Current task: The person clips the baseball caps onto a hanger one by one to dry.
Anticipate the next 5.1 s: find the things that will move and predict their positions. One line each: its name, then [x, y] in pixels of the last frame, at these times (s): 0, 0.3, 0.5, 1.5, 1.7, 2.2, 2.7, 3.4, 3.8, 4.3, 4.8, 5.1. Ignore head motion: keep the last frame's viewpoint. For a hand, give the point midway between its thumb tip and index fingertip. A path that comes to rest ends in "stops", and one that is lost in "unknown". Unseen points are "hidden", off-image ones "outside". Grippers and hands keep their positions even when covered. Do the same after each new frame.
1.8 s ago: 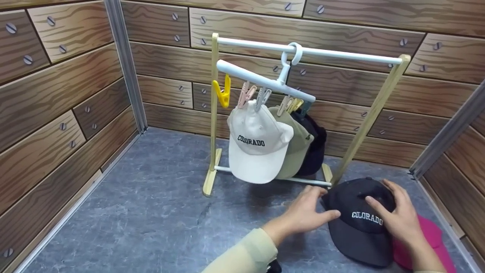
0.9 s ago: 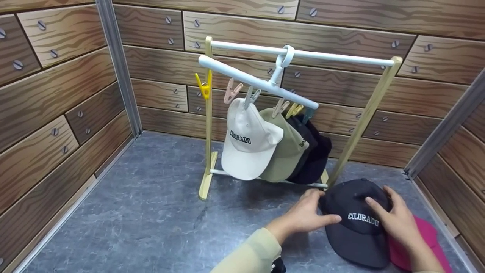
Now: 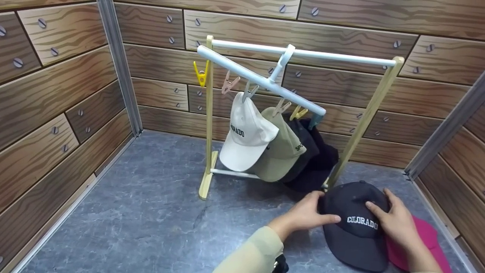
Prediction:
dark navy COLORADO baseball cap: [357, 224] [356, 225] [357, 226] [354, 224] [351, 224] [346, 225] [341, 226] [333, 226] [323, 222] [309, 219] [296, 211] [287, 205]
left hand: [335, 207] [335, 207] [336, 207] [336, 200] [336, 198] [338, 196] [339, 199] [330, 197] [323, 191] [312, 186] [300, 179] [292, 175]
right hand: [379, 196] [376, 197] [377, 198] [372, 194] [369, 194] [361, 194] [356, 194] [351, 193] [343, 188] [331, 184] [319, 178] [311, 173]

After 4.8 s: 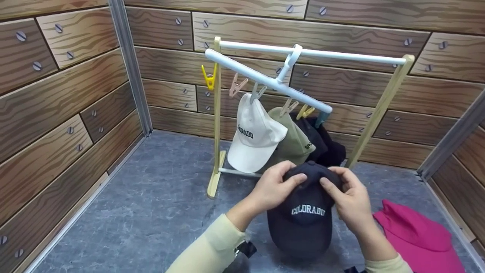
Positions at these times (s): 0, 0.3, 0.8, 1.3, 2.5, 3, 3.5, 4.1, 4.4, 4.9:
dark navy COLORADO baseball cap: [303, 210] [295, 204] [285, 199] [274, 192] [248, 170] [240, 161] [235, 154] [231, 147] stops
left hand: [308, 179] [300, 174] [288, 167] [277, 161] [251, 138] [243, 129] [237, 121] [235, 114] stops
right hand: [327, 177] [319, 172] [306, 165] [295, 159] [270, 137] [262, 127] [256, 119] [254, 115] [252, 111] [249, 105]

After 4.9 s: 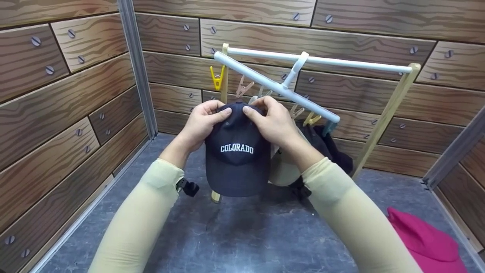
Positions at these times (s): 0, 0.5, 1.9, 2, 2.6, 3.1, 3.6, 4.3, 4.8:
dark navy COLORADO baseball cap: [237, 149] [236, 151] [232, 156] [233, 157] [237, 164] [242, 168] [250, 173] [259, 178] [266, 181]
pale blue hanger with clips: [280, 89] [280, 89] [280, 90] [280, 90] [284, 93] [285, 94] [289, 95] [297, 98] [299, 97]
left hand: [238, 117] [237, 119] [236, 124] [236, 125] [242, 132] [247, 134] [254, 139] [264, 146] [271, 150]
right hand: [255, 111] [250, 104] [244, 94] [245, 95] [254, 104] [263, 111] [276, 117] [289, 119] [292, 118]

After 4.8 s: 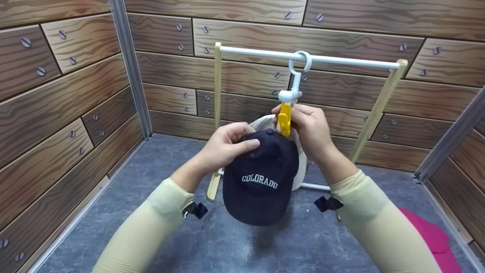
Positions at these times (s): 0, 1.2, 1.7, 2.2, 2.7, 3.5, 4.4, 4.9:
dark navy COLORADO baseball cap: [260, 178] [263, 173] [268, 173] [271, 174] [279, 179] [293, 181] [290, 172] [286, 171]
pale blue hanger with clips: [291, 94] [292, 95] [292, 96] [293, 97] [298, 99] stops
left hand: [265, 147] [267, 140] [268, 138] [272, 142] [281, 147] [293, 154] [286, 150] [274, 153]
right hand: [285, 115] [286, 118] [286, 120] [286, 121] [298, 125] [312, 129] [311, 136] [319, 145]

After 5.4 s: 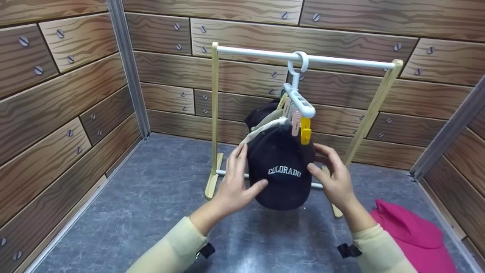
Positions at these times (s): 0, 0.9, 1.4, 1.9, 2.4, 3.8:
left hand: [263, 164] [271, 198] [285, 207] [305, 220] [315, 220] [355, 232]
right hand: [316, 158] [316, 185] [328, 191] [342, 194] [356, 197] [414, 205]

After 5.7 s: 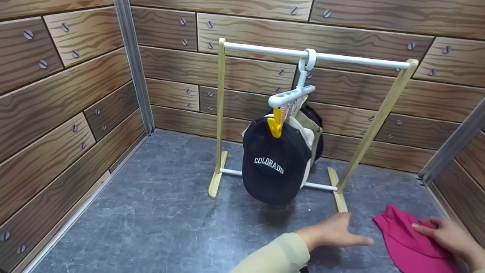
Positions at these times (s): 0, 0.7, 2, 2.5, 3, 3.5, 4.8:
magenta baseball cap: [415, 243] [401, 231] [384, 229] [376, 230] [365, 231] [351, 229] [319, 229]
left hand: [364, 228] [362, 223] [362, 206] [365, 205] [357, 206] [345, 202] [316, 195]
right hand: [417, 226] [411, 213] [401, 210] [391, 209] [377, 208] [367, 205] [339, 196]

